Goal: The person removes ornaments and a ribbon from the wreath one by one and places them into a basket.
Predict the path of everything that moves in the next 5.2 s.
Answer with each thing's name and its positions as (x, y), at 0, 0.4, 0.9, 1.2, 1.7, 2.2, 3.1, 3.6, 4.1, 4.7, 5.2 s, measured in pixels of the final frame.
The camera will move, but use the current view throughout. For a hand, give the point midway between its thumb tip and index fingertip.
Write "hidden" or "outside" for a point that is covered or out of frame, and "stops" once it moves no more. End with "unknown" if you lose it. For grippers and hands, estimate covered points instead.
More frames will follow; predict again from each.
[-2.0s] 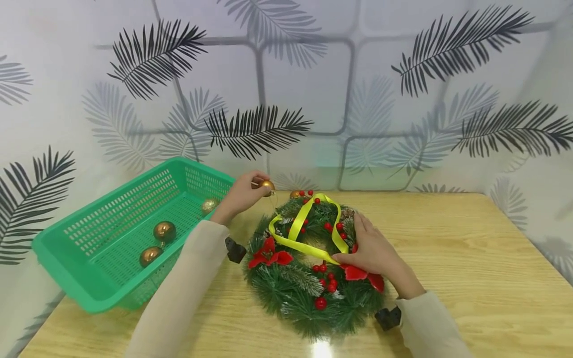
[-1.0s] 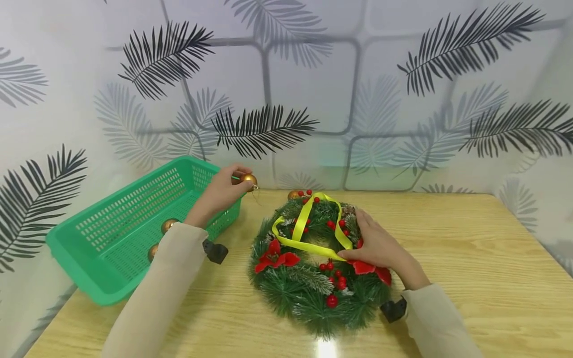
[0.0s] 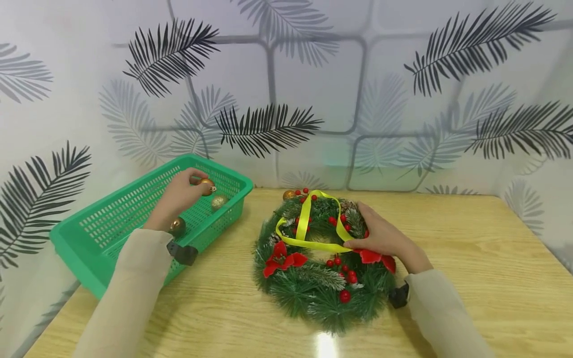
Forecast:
small gold ball ornament: (207, 186) (196, 193) (193, 201) (194, 202) hidden hidden hidden hidden hidden hidden hidden
small gold ball ornament: (289, 196) (289, 196) (289, 196) (289, 196) (289, 196) (289, 196) (289, 196) (289, 196) (289, 196) (261, 200) (262, 206)
left hand: (218, 181) (208, 186) (205, 195) (206, 195) (206, 195) (216, 188) (256, 189) (265, 193) (273, 196) (274, 200) (271, 203)
right hand: (347, 218) (346, 216) (347, 215) (347, 212) (351, 219) (348, 227) (350, 231) (349, 229) (349, 226) (347, 221) (347, 221)

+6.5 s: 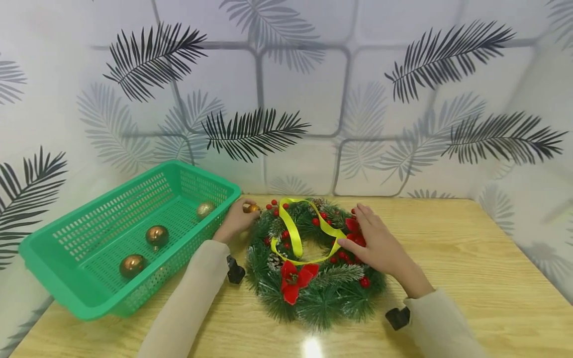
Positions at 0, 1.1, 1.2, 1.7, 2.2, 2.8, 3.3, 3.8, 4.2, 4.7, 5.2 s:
small gold ball ornament: (253, 209) (260, 201) (260, 200) (255, 195) (233, 189) (204, 191) (185, 202) (188, 205) (184, 230) hidden hidden
left hand: (261, 206) (268, 197) (267, 195) (263, 190) (243, 185) (216, 188) (200, 197) (202, 201) (202, 200) (203, 198) (216, 191)

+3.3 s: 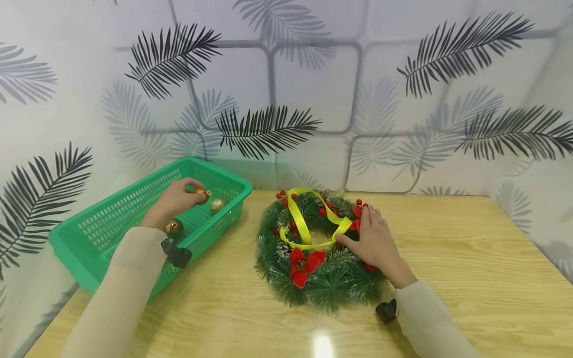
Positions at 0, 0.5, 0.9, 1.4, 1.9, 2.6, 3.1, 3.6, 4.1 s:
small gold ball ornament: (201, 195) (204, 199) (200, 222) hidden hidden hidden hidden hidden hidden
left hand: (215, 191) (217, 194) (216, 194) (218, 192) (230, 186) (262, 179) (284, 188) (299, 197) (301, 207)

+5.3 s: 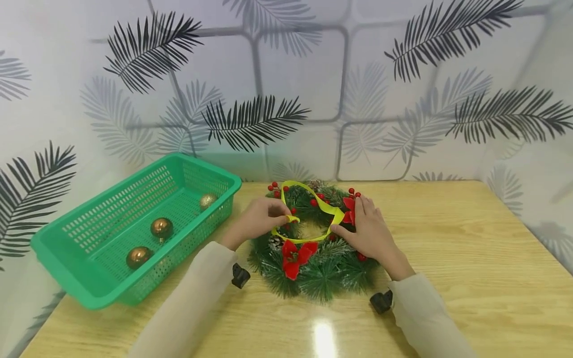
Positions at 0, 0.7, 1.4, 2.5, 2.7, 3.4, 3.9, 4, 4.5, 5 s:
yellow ribbon: (300, 216) (298, 220) (308, 209) (275, 182) (268, 175) (256, 170) (285, 151) (285, 156) (258, 160) (210, 150)
left hand: (292, 215) (288, 230) (285, 201) (243, 157) (233, 150) (231, 137) (269, 119) (271, 119) (241, 124) (192, 114)

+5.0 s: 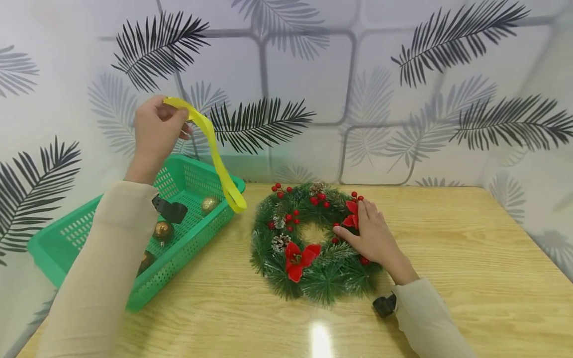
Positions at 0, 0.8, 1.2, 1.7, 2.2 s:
yellow ribbon: (215, 151) (200, 166) (214, 182) (180, 186) (192, 191)
left hand: (198, 115) (184, 126) (185, 151) (156, 160) (192, 167)

